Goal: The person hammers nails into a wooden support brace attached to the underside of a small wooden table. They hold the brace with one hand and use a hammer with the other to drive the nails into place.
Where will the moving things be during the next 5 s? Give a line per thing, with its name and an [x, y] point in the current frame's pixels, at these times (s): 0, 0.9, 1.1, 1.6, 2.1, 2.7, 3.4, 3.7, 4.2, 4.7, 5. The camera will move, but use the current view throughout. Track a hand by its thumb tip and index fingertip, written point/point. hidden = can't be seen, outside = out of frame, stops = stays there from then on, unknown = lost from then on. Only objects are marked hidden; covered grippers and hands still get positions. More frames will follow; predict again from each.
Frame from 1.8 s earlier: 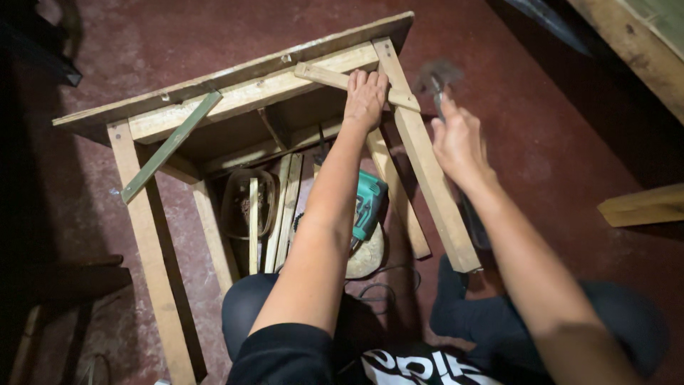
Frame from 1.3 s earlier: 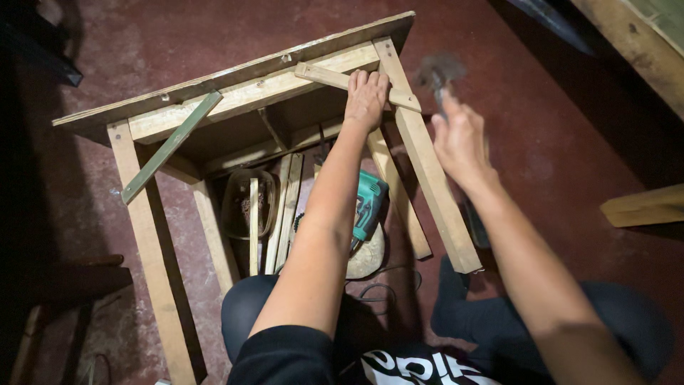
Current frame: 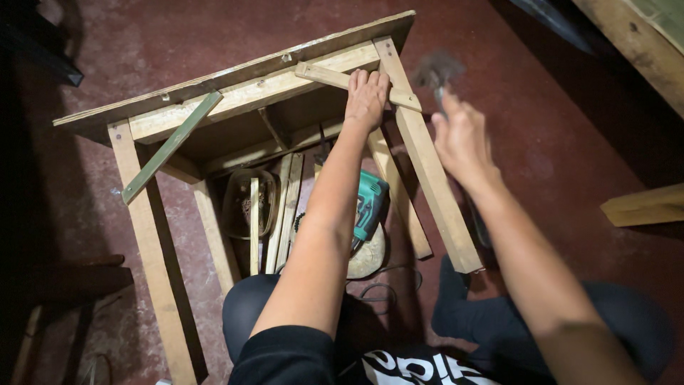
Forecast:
claw hammer with black handle: [449, 120] [446, 127] [445, 127] [449, 119] [443, 129] [446, 126] [498, 79] [439, 130] [451, 119] [443, 125] [446, 121]
right hand: [436, 113]/[442, 86] [436, 126]/[442, 96] [434, 124]/[437, 102] [438, 114]/[443, 85] [433, 128]/[436, 105] [436, 126]/[443, 103] [487, 69]/[535, 23] [434, 118]/[444, 81] [439, 116]/[447, 86] [432, 122]/[437, 98] [432, 120]/[440, 90]

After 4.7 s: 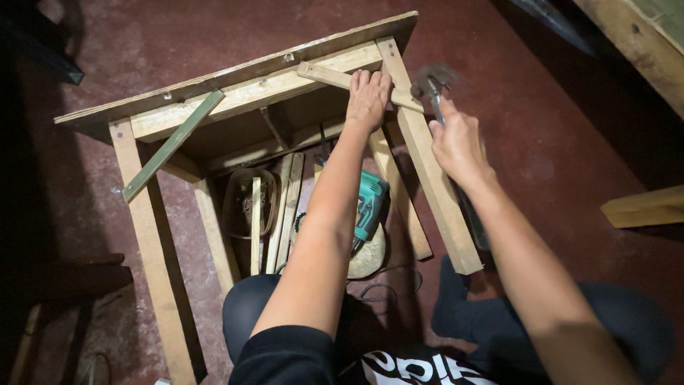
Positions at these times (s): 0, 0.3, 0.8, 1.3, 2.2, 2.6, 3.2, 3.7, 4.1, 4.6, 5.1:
claw hammer with black handle: [445, 125] [447, 121] [443, 129] [449, 123] [442, 130] [442, 131] [455, 113] [443, 131] [444, 128] [460, 104] [437, 130]
right hand: [434, 122]/[438, 98] [434, 120]/[442, 90] [432, 127]/[440, 94] [437, 116]/[452, 81] [435, 127]/[442, 100] [432, 129]/[436, 106] [443, 112]/[461, 83] [436, 129]/[447, 96] [436, 128]/[441, 103] [451, 102]/[468, 76] [424, 132]/[433, 100]

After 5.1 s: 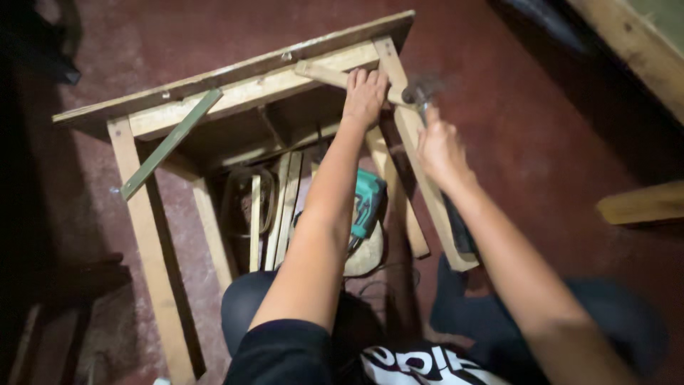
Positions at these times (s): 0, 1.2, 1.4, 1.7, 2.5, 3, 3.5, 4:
claw hammer with black handle: [431, 130] [437, 124] [431, 132] [435, 126] [435, 133] [428, 154] stops
left hand: [378, 97]/[383, 78] [374, 99]/[381, 83] [373, 99]/[382, 83] [373, 103]/[381, 84] [376, 103]/[380, 83] [409, 100]/[386, 87] [410, 101]/[390, 85] [405, 104]/[387, 89]
right hand: [418, 132]/[426, 101] [426, 122]/[435, 89] [422, 130]/[426, 101] [425, 123]/[432, 93] [425, 129]/[435, 97] [424, 128]/[430, 129] stops

